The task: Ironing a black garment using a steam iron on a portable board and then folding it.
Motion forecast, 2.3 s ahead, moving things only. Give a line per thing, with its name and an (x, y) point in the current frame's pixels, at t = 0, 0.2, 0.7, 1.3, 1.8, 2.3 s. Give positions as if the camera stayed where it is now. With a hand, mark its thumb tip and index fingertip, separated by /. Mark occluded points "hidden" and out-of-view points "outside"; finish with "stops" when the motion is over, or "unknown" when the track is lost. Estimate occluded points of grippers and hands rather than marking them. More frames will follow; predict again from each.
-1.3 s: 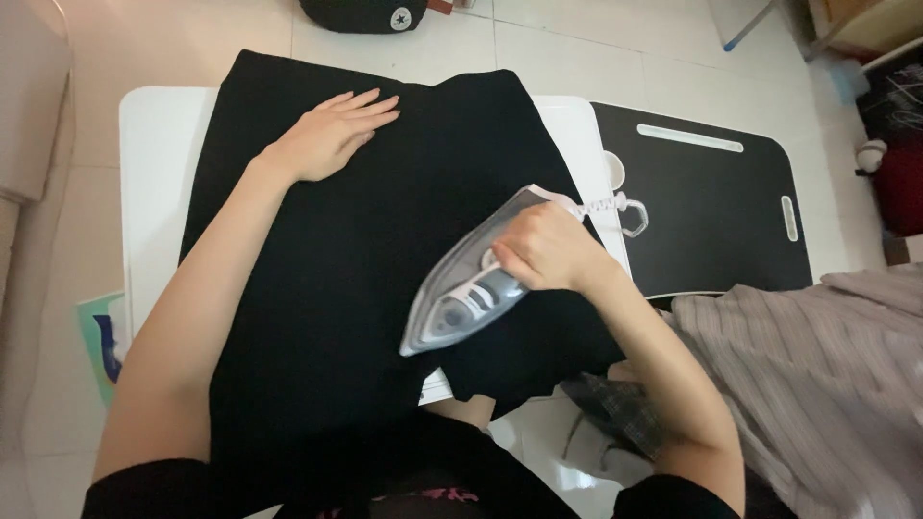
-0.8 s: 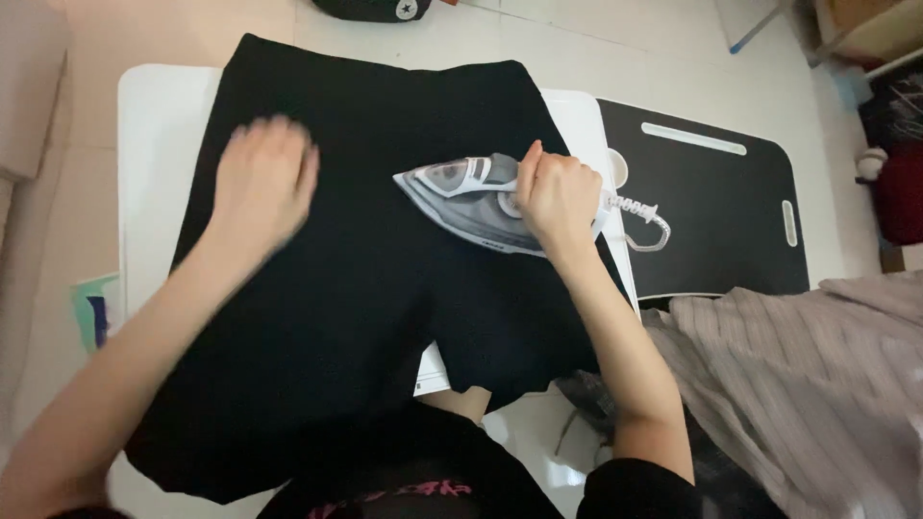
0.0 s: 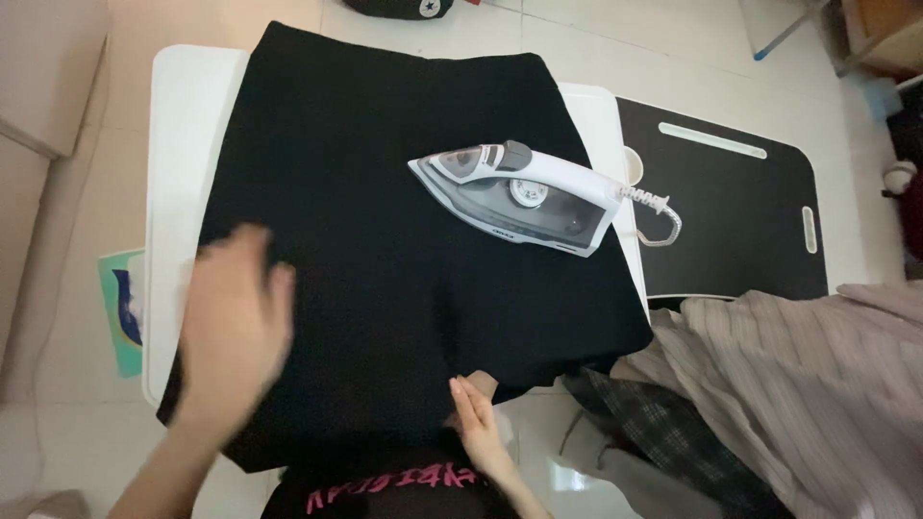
white and gray steam iron: (519, 199) (519, 199) (510, 191) (640, 137) (484, 147) (467, 218)
black shorts: (397, 245) (402, 250) (391, 244) (470, 248) stops
left hand: (294, 279)/(280, 259) (257, 272)/(231, 251) (492, 314)/(506, 282) (515, 248)/(530, 229) (359, 82)/(349, 78) (351, 70)/(348, 74)
right hand: (456, 393)/(459, 382) (487, 400)/(471, 397) (511, 125)/(537, 157) (706, 49)/(690, 122) (485, 79)/(508, 119) (461, 178)/(483, 190)

